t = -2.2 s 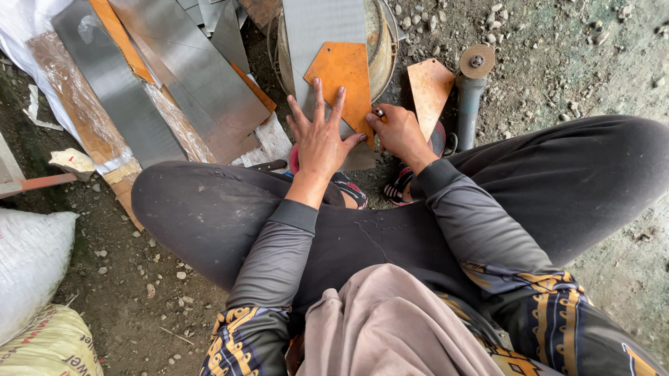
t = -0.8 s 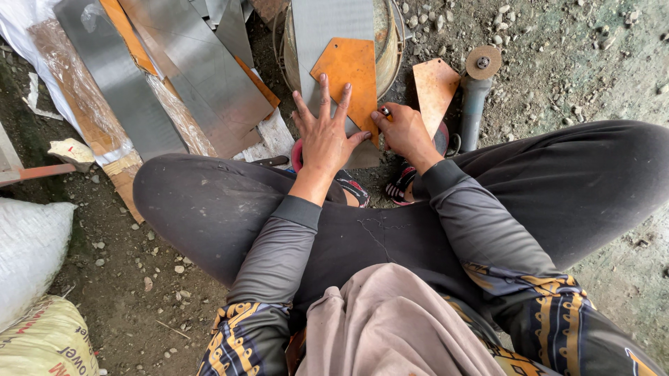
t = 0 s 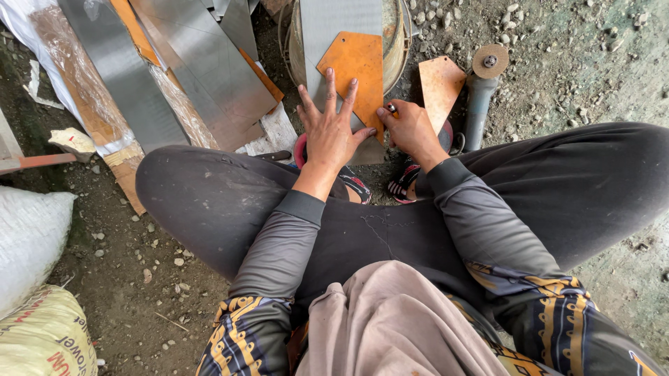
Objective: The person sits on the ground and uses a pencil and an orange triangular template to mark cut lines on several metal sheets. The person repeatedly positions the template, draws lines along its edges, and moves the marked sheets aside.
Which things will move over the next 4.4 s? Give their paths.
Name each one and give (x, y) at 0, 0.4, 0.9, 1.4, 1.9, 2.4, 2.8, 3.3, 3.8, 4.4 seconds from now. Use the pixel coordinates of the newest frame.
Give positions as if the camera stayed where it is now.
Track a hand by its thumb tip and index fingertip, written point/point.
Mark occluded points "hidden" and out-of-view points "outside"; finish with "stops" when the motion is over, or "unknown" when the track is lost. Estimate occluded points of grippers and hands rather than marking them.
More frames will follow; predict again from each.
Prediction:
yellow pencil: (392, 110) (392, 110) (391, 109) (392, 111) (392, 111) (391, 111) (393, 110) (393, 111) (421, 105) (376, 170)
right hand: (379, 110)/(384, 115) (379, 110)/(383, 116) (379, 111)/(383, 119) (379, 111)/(382, 119) (379, 110)/(384, 122) (379, 110)/(384, 121) (379, 110)/(386, 121) (380, 111)/(386, 122) (412, 95)/(407, 101) (376, 185)/(377, 173)

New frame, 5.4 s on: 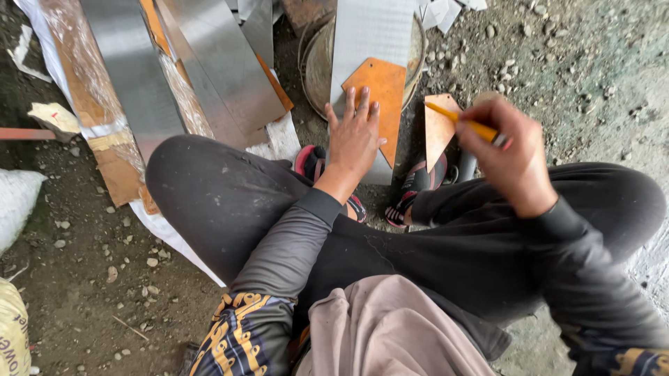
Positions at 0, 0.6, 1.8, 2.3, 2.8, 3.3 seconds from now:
yellow pencil: (465, 122) (417, 38) (372, 39) (358, 43) (358, 37) (370, 25)
right hand: (460, 127)/(466, 119) (417, 35)/(416, 35) (368, 39)/(373, 40) (356, 44)/(360, 46) (353, 35)/(359, 40) (367, 24)/(372, 28)

